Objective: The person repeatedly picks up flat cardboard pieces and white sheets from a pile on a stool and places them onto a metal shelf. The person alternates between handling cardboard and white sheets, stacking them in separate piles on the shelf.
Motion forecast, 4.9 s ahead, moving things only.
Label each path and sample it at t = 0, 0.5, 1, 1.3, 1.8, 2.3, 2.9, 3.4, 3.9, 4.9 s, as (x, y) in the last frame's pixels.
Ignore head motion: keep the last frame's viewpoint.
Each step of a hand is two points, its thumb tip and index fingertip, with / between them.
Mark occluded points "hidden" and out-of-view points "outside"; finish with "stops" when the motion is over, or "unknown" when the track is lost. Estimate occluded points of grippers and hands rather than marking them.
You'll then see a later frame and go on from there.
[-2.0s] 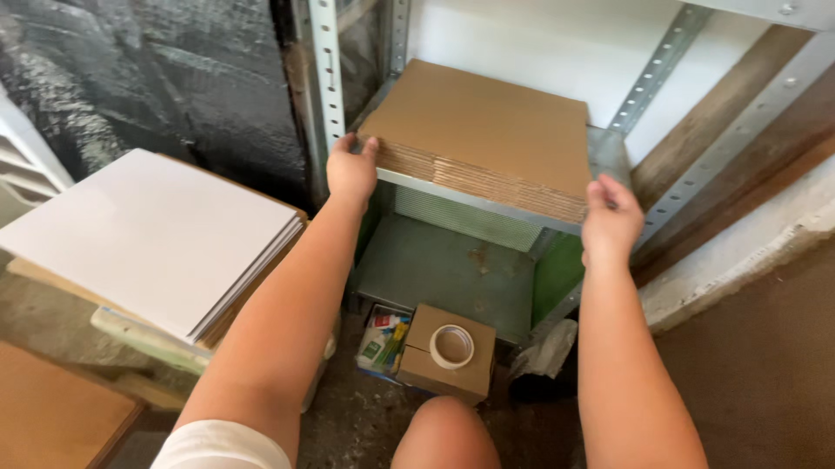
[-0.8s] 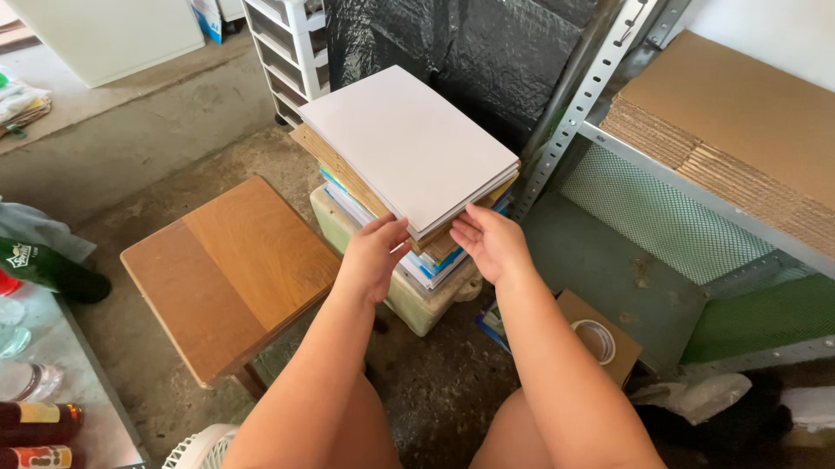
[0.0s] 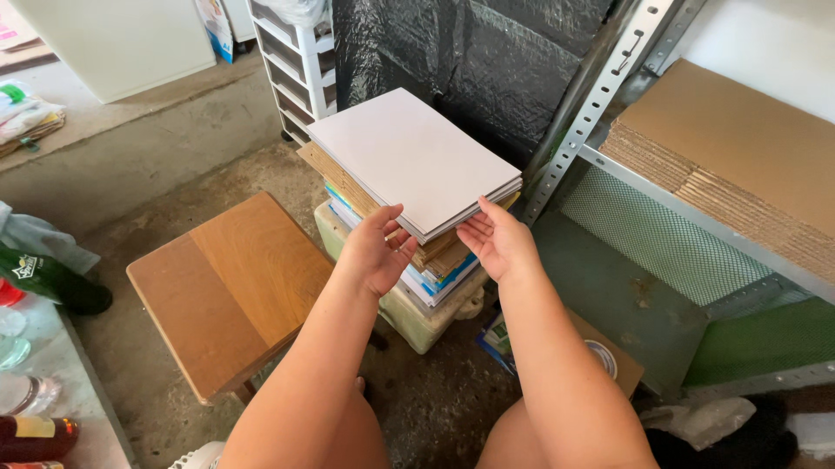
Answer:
stack of white sheets: (415, 159) (416, 153) (420, 164) (401, 170) (217, 256) (225, 281) (226, 284) (235, 288) (232, 287) (234, 298)
stack of brown cardboard pieces: (355, 195) (355, 195) (355, 195) (355, 195) (355, 195) (355, 195) (355, 195) (355, 195) (404, 213) (438, 218)
brown cardboard sheet: hidden hidden hidden hidden (413, 172) (413, 172) (413, 172) (413, 172) (417, 170) (427, 185)
left hand: (403, 207)/(394, 221) (412, 207)/(411, 204) (353, 142)/(347, 169) (332, 158)/(316, 166) (153, 314)/(128, 303) (193, 336)/(206, 341) (266, 289)/(259, 279) (291, 287)/(276, 274) (290, 288)/(276, 274) (347, 225)/(318, 221)
right hand: (479, 195)/(477, 212) (442, 180)/(460, 192) (451, 204)/(471, 197) (439, 199)/(459, 184) (302, 261)/(291, 229) (314, 268)/(313, 261) (365, 314)/(358, 295) (442, 264)/(462, 255) (430, 235)/(460, 243) (519, 236)/(526, 231)

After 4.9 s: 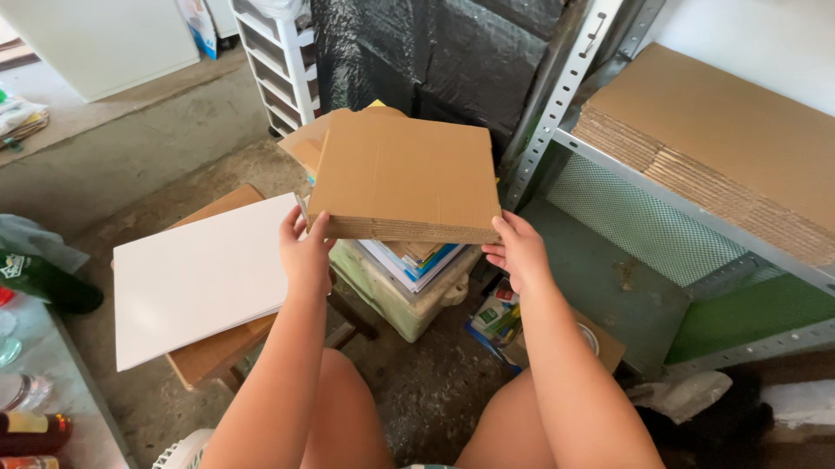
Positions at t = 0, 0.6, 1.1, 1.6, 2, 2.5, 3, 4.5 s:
stack of brown cardboard pieces: (404, 195) (391, 194) (387, 195) (390, 196) stops
brown cardboard sheet: (406, 172) (391, 168) (388, 171) (392, 187) (439, 189) (821, 120) (786, 103) (747, 120)
left hand: (326, 211)/(298, 208) (313, 215)/(291, 202) (305, 216)/(283, 199) (298, 236)/(283, 224) (299, 261)/(282, 239) (639, 131)/(621, 103) (662, 86)/(651, 71) (625, 127)/(615, 104)
right hand: (495, 218)/(503, 214) (479, 219)/(489, 208) (481, 216)/(492, 205) (486, 238)/(496, 222) (605, 276)/(609, 250) outside outside (799, 213)/(826, 207)

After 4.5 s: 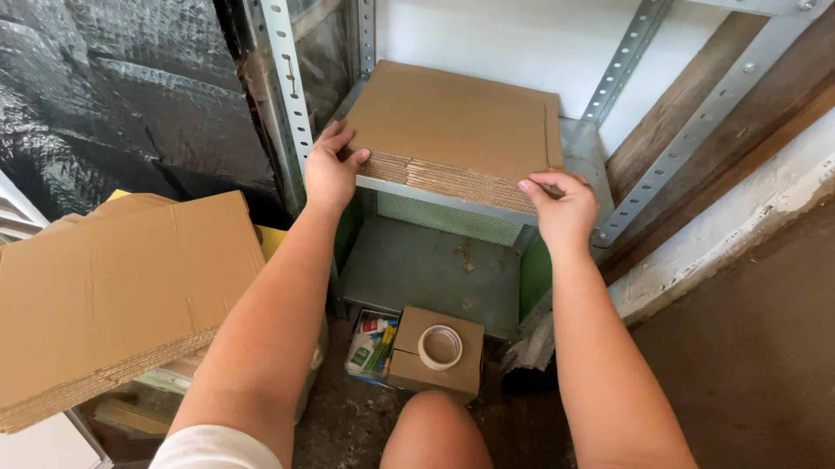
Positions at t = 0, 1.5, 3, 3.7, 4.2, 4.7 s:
brown cardboard sheet: (450, 122) (439, 143) (439, 143) (439, 143) hidden hidden
brown cardboard sheet: (124, 300) (124, 300) (134, 305) (324, 197) (482, 104) (468, 95)
left hand: (367, 151)/(350, 132) outside (32, 441)/outside (174, 365)/(74, 310) (390, 163)/(350, 118) (387, 130)/(378, 105)
right hand: (520, 187)/(533, 177) (263, 323)/(268, 275) (266, 339)/(281, 297) (486, 303)/(516, 257) (575, 198)/(606, 172) (530, 171)/(548, 153)

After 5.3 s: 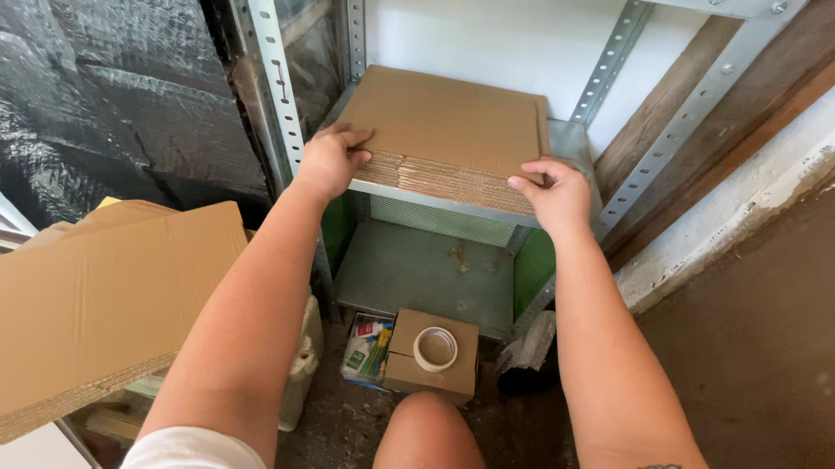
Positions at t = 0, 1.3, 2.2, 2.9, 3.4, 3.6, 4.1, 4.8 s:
brown cardboard sheet: (115, 304) (115, 304) (115, 304) (110, 314) (122, 320) (125, 320) (137, 286) (465, 119)
left hand: (365, 156)/(368, 136) (344, 191)/(344, 157) (11, 430)/outside outside (18, 468)/outside (21, 468)/outside outside (359, 190)/(320, 143)
right hand: (510, 183)/(523, 165) (515, 181)/(531, 164) (229, 342)/(239, 297) (234, 347)/(252, 303) (242, 359)/(258, 314) (245, 358)/(260, 314) (308, 339)/(319, 291) (562, 217)/(592, 190)

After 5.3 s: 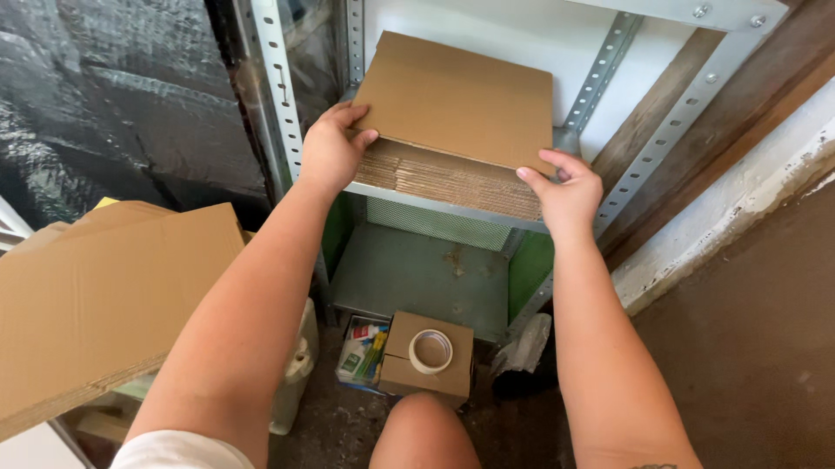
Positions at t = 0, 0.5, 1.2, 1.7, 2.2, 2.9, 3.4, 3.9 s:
brown cardboard sheet: (457, 102) (442, 123) (442, 125) (441, 125) (431, 128) stops
brown cardboard sheet: (111, 306) (111, 306) (111, 306) (111, 306) (111, 306) (111, 306) (103, 305) (117, 329)
left hand: (373, 133)/(365, 109) (370, 145)/(364, 128) (362, 152)/(360, 134) (362, 152)/(360, 133) (299, 215)/(282, 180) (30, 429)/outside (15, 435)/outside outside
right hand: (516, 172)/(542, 151) (508, 182)/(525, 164) (508, 184)/(519, 170) (509, 184)/(520, 169) (512, 182)/(529, 165) (240, 340)/(252, 290) (226, 344)/(242, 300) (251, 355)/(265, 315)

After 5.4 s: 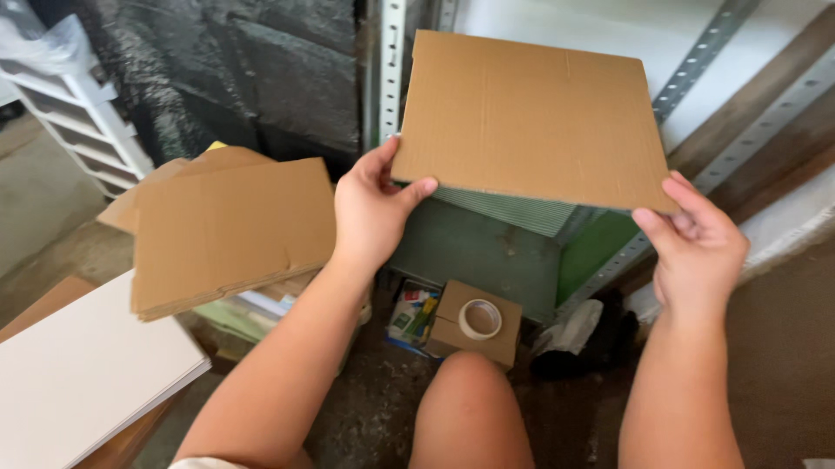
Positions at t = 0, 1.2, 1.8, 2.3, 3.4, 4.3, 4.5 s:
brown cardboard sheet: (528, 121) (531, 87) (533, 94) (532, 93) (514, 111) stops
left hand: (431, 182)/(393, 140) (451, 108)/(450, 92) (451, 110)/(448, 95) (451, 110)/(450, 94) (185, 310)/(121, 290) (183, 317)/(125, 304) (181, 329)/(127, 319)
right hand: (641, 213)/(670, 186) (589, 148)/(607, 132) (589, 154)/(606, 139) (594, 155)/(607, 140) (333, 270)/(347, 231) (337, 268)/(345, 246) (340, 276)/(352, 252)

